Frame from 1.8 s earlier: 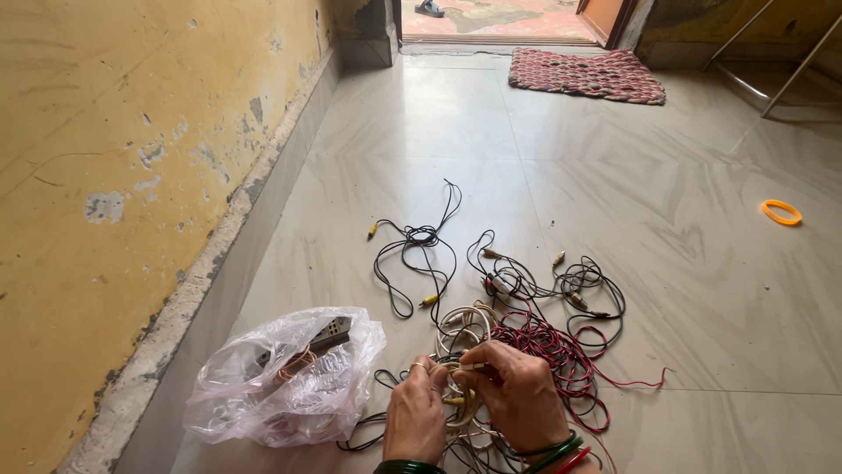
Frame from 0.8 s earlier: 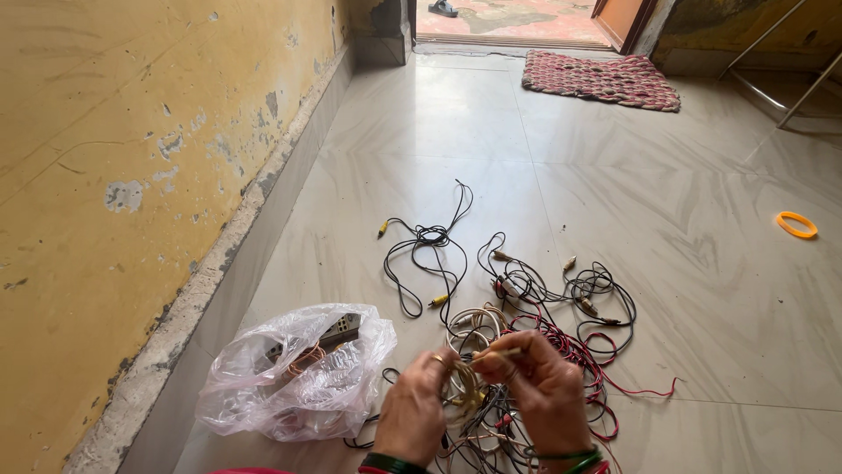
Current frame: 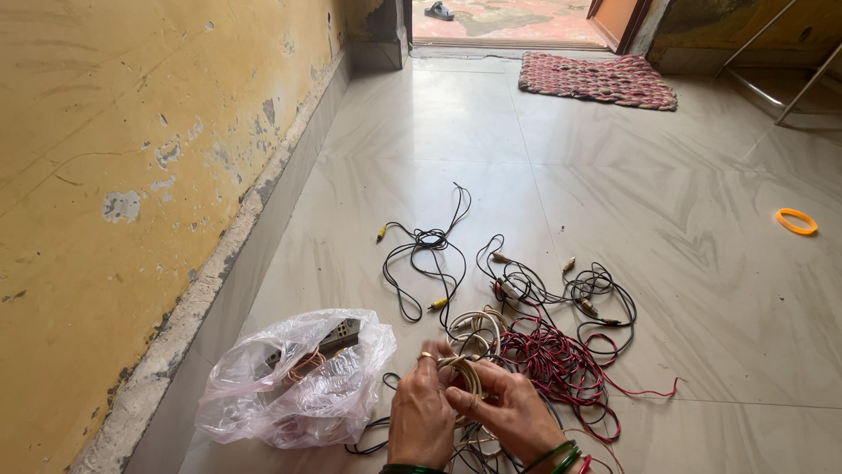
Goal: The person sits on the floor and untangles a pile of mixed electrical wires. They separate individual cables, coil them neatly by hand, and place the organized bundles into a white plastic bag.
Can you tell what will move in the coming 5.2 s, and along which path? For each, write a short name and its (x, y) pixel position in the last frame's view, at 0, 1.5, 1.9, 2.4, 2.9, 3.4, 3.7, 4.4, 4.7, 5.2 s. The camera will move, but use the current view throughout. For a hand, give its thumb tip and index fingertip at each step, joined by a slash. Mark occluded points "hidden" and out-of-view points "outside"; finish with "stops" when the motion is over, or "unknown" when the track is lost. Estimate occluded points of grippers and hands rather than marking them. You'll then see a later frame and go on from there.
coiled beige USB cable: (459, 383) (455, 390) (448, 397) (447, 383) (448, 397) (460, 398) (474, 393) (466, 385) (462, 379) (469, 391)
left hand: (433, 377)/(447, 359) (452, 373)/(454, 362) (446, 372)/(443, 358) (448, 361)/(450, 356) (439, 364)/(443, 369) (454, 379)/(465, 366) (461, 379)/(465, 384) (453, 378)/(462, 373) (451, 377)/(458, 381) (463, 383)/(467, 366)
right hand: (457, 391)/(447, 385) (456, 390)/(466, 346) (460, 396)/(455, 376) (475, 381)/(461, 354) (476, 366)/(464, 348) (475, 367)/(469, 347) (489, 358)/(481, 342) (483, 362)/(477, 346) (473, 393)/(464, 353) (479, 391)/(472, 370)

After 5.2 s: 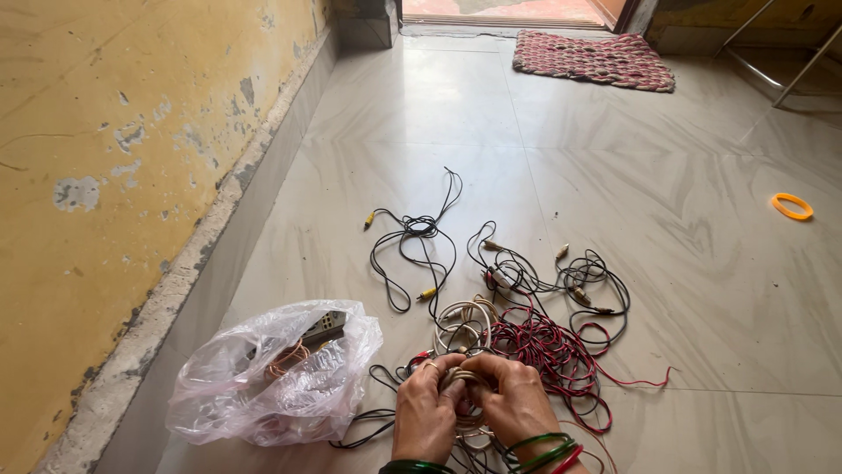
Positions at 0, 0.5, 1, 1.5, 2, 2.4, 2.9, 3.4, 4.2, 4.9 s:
coiled beige USB cable: (463, 388) (451, 387) (434, 376) (434, 385) (446, 392) (438, 389) (443, 389) (442, 385) (406, 367) (322, 344)
left hand: (458, 381)/(461, 363) (445, 364)/(446, 369) (431, 353)/(436, 361) (421, 364)/(430, 352) (419, 356)/(423, 369) (410, 353)/(412, 367) (419, 357)/(431, 369) (416, 380)/(416, 371) (395, 453)/(399, 407) (363, 440)/(360, 391)
right hand: (474, 388)/(467, 365) (462, 385)/(475, 352) (442, 386)/(457, 375) (456, 376)/(465, 368) (457, 367)/(462, 365) (446, 379)/(445, 366) (457, 385)/(453, 366) (463, 388)/(462, 366) (411, 373)/(411, 346) (331, 329)/(330, 327)

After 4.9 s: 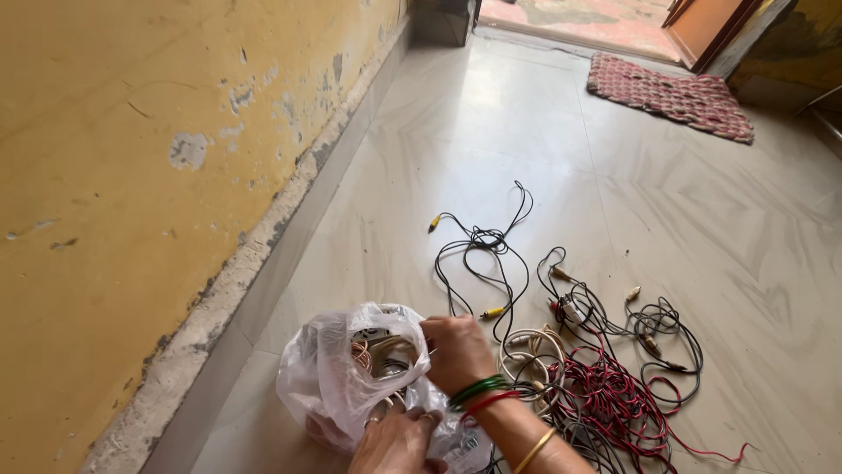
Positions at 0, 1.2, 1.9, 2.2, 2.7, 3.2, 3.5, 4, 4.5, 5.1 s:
white plastic bag: (371, 384) (380, 371) (396, 382) stops
white cable: (531, 358) (531, 358) (531, 358) (531, 358) (556, 362) (631, 361) (613, 390) (702, 370) (710, 403) (647, 399)
black cable with yellow plugs: (484, 246) (484, 246) (484, 246) (484, 246) (484, 246) (509, 274) (522, 289) stops
left hand: (435, 473)/(432, 416) (378, 369)/(381, 341) outside/(532, 462) (532, 448)/(551, 399) (533, 472)/(559, 443) (570, 358)/(562, 346) (546, 310)/(554, 306) (592, 369)/(584, 332) (655, 309)/(656, 326) (645, 436)/(662, 452)
right hand: (422, 345)/(420, 343) (469, 343)/(464, 323) (624, 454)/(582, 422) (612, 462)/(574, 457) (594, 385)/(590, 363) (713, 368)/(710, 361) (675, 369)/(671, 353) outside (768, 364)/(740, 329) (662, 378)/(644, 356)

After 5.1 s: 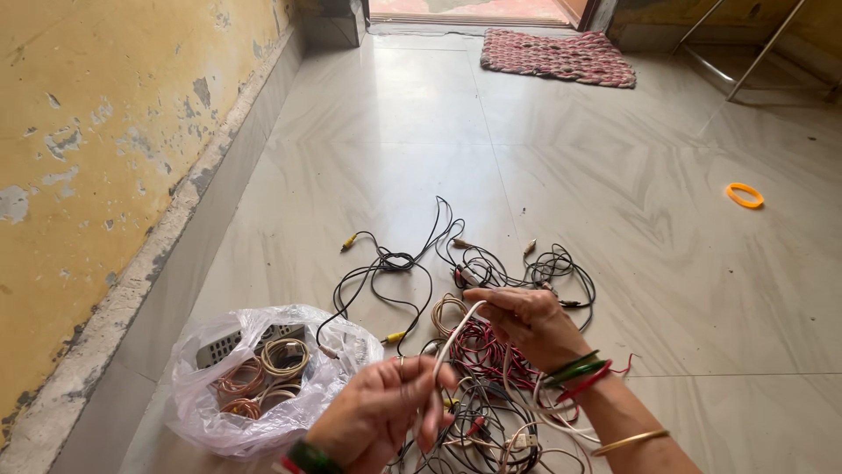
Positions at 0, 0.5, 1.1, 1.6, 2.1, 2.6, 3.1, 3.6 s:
white cable: (454, 336) (379, 395) (407, 433) (441, 439) (404, 417) (403, 412) (459, 389) (423, 355)
left hand: (427, 368)/(446, 378) (358, 331)/(371, 339) (373, 354)/(384, 350) (416, 354)/(433, 363) (388, 339)/(393, 337) (345, 342)/(354, 335) (429, 384)/(440, 380) (413, 337)/(421, 322)
right hand: (481, 315)/(466, 299) (421, 455)/(414, 436) (476, 450)/(445, 465) (437, 374)/(415, 341) (437, 432)/(428, 433) (454, 452)/(452, 454) (456, 356)/(450, 354) (429, 364)/(417, 358)

